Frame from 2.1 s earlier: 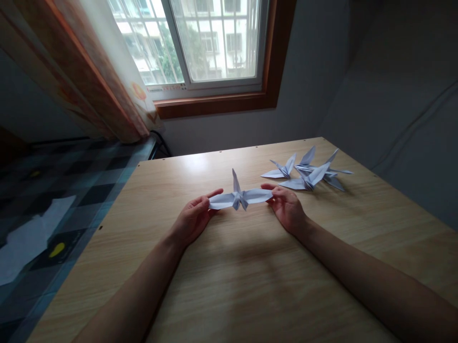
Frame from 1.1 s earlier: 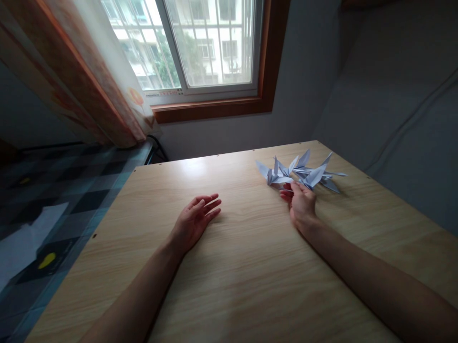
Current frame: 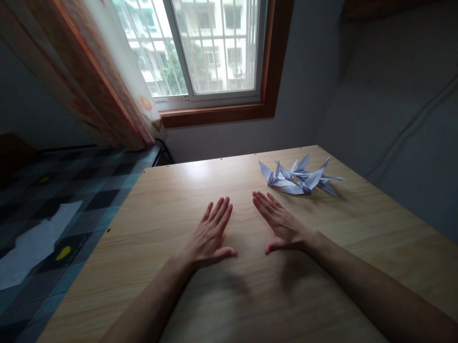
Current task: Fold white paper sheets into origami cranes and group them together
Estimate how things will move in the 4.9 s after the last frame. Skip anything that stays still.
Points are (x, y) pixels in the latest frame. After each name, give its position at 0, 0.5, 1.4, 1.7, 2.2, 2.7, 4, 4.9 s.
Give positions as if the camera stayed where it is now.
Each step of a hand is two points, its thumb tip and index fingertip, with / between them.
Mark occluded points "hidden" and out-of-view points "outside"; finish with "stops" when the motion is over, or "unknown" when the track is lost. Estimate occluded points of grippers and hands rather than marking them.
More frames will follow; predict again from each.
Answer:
white paper origami crane: (274, 179) (274, 179) (258, 186) (244, 199) stops
left hand: (238, 255)/(236, 207) (238, 262)/(239, 216) (236, 222)/(231, 207) (249, 211)/(237, 201) (246, 213)/(236, 206) (241, 208)/(237, 207) (242, 207)/(239, 207) (240, 212)/(245, 213)
right hand: (263, 256)/(251, 201) (261, 267)/(245, 216) (262, 193)/(265, 179) (250, 203)/(247, 200) (246, 218)/(263, 193) (247, 214)/(242, 209) (248, 213)/(252, 209) (257, 200)/(253, 207)

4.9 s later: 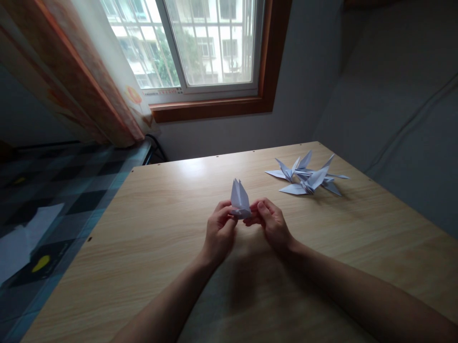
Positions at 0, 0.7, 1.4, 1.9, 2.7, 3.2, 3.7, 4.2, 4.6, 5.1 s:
white paper origami crane: (240, 203) (246, 215) (248, 219) (245, 211) (244, 222) (242, 215) (233, 206) (238, 210) (245, 215) (246, 213)
left hand: (239, 216)/(244, 218) (248, 221)/(236, 202) (245, 217)/(248, 217) (245, 214)/(237, 212) (245, 218)/(239, 221) (242, 212)/(231, 208) (229, 206)/(216, 208) (237, 211)/(223, 207) (245, 217)/(237, 212) (245, 216)/(229, 214)
right hand: (257, 203)/(253, 210) (249, 213)/(255, 208) (252, 212)/(255, 214) (254, 209)/(254, 216) (246, 223)/(254, 224) (247, 216)/(252, 205) (246, 227)/(248, 222) (247, 218)/(253, 211) (251, 211)/(254, 211) (252, 207)/(256, 203)

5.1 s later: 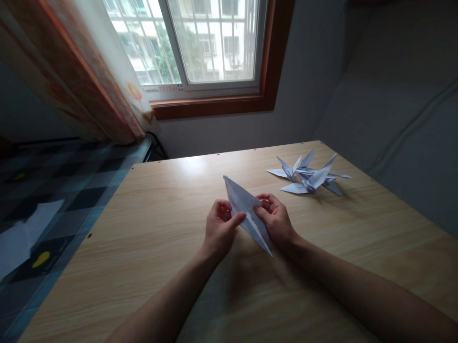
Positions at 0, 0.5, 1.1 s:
left hand: (245, 214)/(229, 212) (246, 216)/(238, 210) (249, 218)/(243, 212)
right hand: (253, 205)/(257, 201) (250, 213)/(256, 214) (252, 222)/(262, 220)

